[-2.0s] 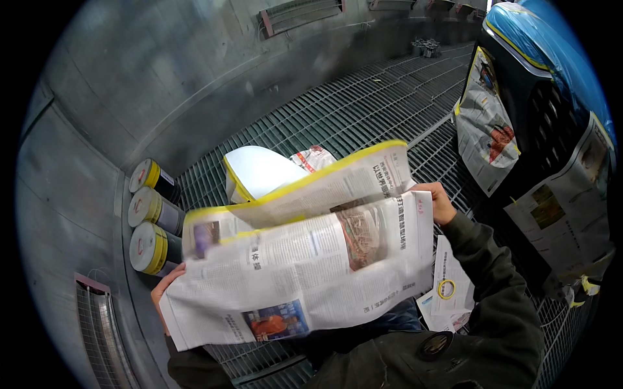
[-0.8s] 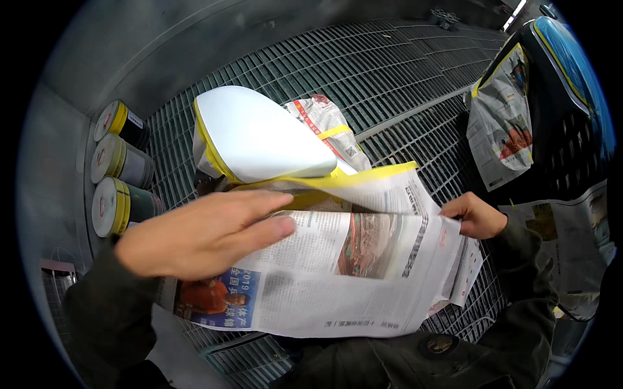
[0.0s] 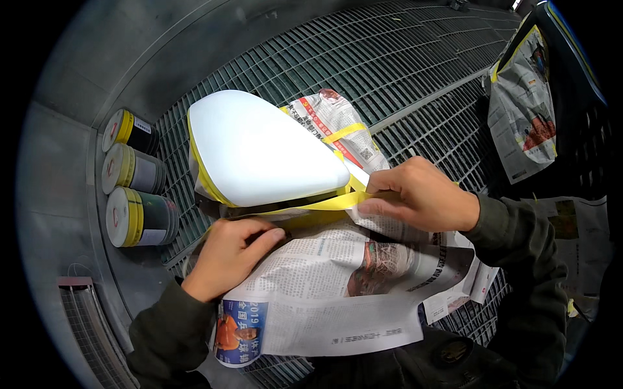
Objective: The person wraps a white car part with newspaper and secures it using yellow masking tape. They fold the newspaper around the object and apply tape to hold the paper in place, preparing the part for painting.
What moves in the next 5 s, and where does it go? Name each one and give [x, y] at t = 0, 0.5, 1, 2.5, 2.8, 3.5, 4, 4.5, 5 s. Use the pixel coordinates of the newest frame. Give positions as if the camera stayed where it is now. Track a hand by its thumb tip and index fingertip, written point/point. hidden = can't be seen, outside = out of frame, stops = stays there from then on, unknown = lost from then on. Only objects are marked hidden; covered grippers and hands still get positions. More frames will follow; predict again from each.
newspaper sheet edged with yellow tape: [326, 272] [311, 259] [314, 253] [323, 250] [321, 246] [318, 245] [312, 255] [308, 259] [301, 262]
left hand: [279, 236]/[278, 235] [237, 228]/[215, 207] [253, 225]/[251, 217] [273, 210]/[265, 210] [271, 206]/[265, 205] [267, 207]/[256, 207] [265, 232]/[277, 215] [233, 212]/[257, 204] [225, 206]/[254, 198]
right hand: [364, 211]/[378, 205] [361, 227]/[364, 213] [337, 219]/[356, 199] [352, 204]/[364, 202] [349, 207]/[358, 204] [348, 210]/[356, 204] [343, 210]/[351, 207] stops

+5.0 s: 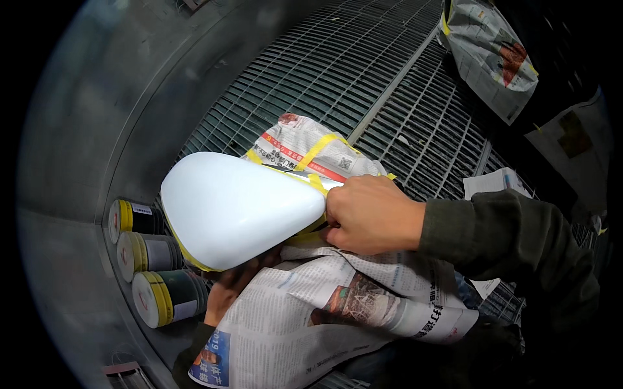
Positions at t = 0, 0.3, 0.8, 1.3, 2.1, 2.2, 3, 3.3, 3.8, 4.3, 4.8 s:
newspaper sheet edged with yellow tape: [321, 297] [328, 300] [330, 306] [336, 311] [338, 311] [337, 311] [341, 303] [345, 302] [336, 302] [361, 300] [367, 308]
left hand: [232, 264]/[257, 248] [241, 266]/[253, 266] [277, 244]/[264, 232] [283, 236]/[269, 218] [260, 224]/[279, 208] [260, 224]/[281, 206] [283, 233]/[293, 198] [290, 342]/[308, 298] [328, 362]/[287, 297] [329, 313]/[314, 270] [337, 313]/[303, 276]
right hand: [341, 232]/[345, 224] [336, 233]/[346, 228] [332, 235]/[339, 224] [332, 234]/[337, 225] [328, 236]/[332, 225] [328, 236]/[332, 226] [337, 230]/[338, 222] [330, 232]/[340, 223] [332, 232]/[349, 223] [340, 240]/[351, 228] [339, 241]/[351, 229]

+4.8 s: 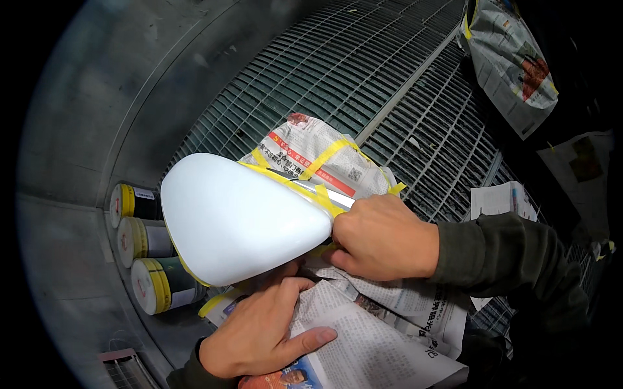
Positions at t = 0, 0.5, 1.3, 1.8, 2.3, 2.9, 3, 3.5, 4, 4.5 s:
newspaper sheet edged with yellow tape: [365, 326] [370, 318] [373, 309] [380, 304] [376, 299] [384, 289] [377, 290] [387, 290] [337, 343] [317, 339]
left hand: [336, 334]/[304, 288] [340, 326]/[300, 284] [353, 324]/[308, 286] [357, 324]/[305, 288] [352, 328]/[303, 281] [351, 326]/[303, 281] [345, 332]/[299, 278] [356, 342]/[307, 261] outside outside
right hand: [343, 255]/[356, 243] [352, 241]/[364, 235] [348, 227]/[360, 221] [358, 233]/[366, 213] [383, 219]/[395, 216] [395, 201]/[405, 195] [414, 199]/[420, 186] [443, 219]/[434, 200] [422, 286]/[401, 274] [298, 258]/[261, 233]

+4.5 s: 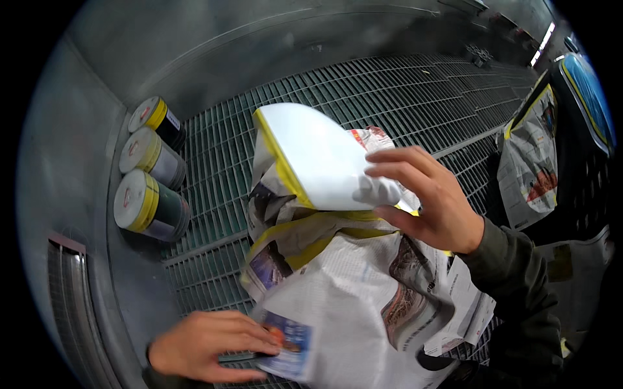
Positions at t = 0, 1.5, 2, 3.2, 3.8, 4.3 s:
newspaper sheet edged with yellow tape: [350, 287] [364, 270] [358, 272] [346, 274] [343, 274] [339, 265]
left hand: [262, 377]/[277, 341] [305, 223]/[304, 216] [312, 215]/[303, 218] [294, 221]/[274, 213] [289, 221]/[280, 211] [289, 231]/[272, 232]
right hand: [379, 208]/[373, 176] [368, 214]/[369, 158] [366, 218]/[371, 160] [367, 213]/[375, 158] [369, 212]/[377, 156] [373, 210]/[380, 156]

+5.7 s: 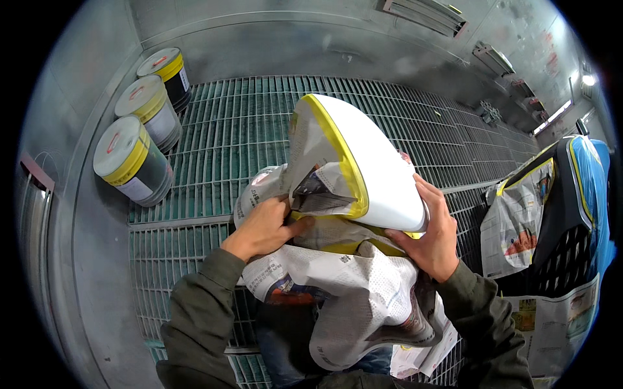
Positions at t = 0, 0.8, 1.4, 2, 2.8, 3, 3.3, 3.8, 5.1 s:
newspaper sheet edged with yellow tape: [350, 272] [381, 280] [391, 290] [398, 295] [357, 299] [358, 300] [356, 289] [341, 265] [340, 240]
left hand: [311, 221]/[297, 215] [339, 263]/[331, 223] [318, 298]/[328, 289] [317, 314]/[320, 306] [353, 264]/[338, 264] [353, 261]/[346, 254] [339, 338]/[334, 267] [336, 300]/[323, 268] [312, 266]/[305, 262]
right hand: [391, 231]/[418, 184] [401, 261]/[435, 205] [400, 336]/[411, 301] [444, 325]/[438, 312] [369, 288]/[369, 268] [369, 287]/[372, 268] [369, 296]/[371, 262] [361, 287]/[370, 249] [332, 295]/[330, 279]

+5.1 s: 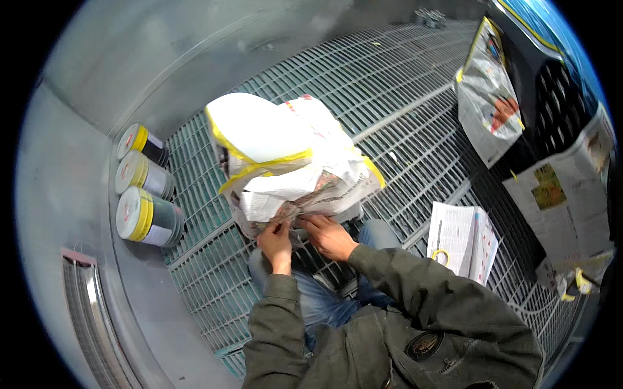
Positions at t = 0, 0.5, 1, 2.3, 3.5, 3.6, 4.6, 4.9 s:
newspaper sheet edged with yellow tape: [297, 190] [281, 192] [287, 197] [305, 179] [308, 184] [307, 185] [266, 189] [266, 189]
roll of yellow masking tape: [440, 258] [440, 258] [438, 258] [316, 226] [322, 239] [329, 240] [271, 229] [245, 227]
left hand: [286, 221]/[281, 221] [262, 221]/[266, 231] [271, 225]/[274, 224] [298, 223]/[299, 221] [281, 224]/[275, 225] [281, 224]/[277, 226] [197, 216]/[200, 221] [270, 240]/[261, 228]
right hand: [311, 237]/[301, 224] [428, 284]/[429, 283] [429, 276]/[430, 270] [320, 226]/[318, 215] [325, 214]/[320, 219] [329, 216]/[324, 221] [301, 237]/[289, 226] [286, 244]/[269, 225]

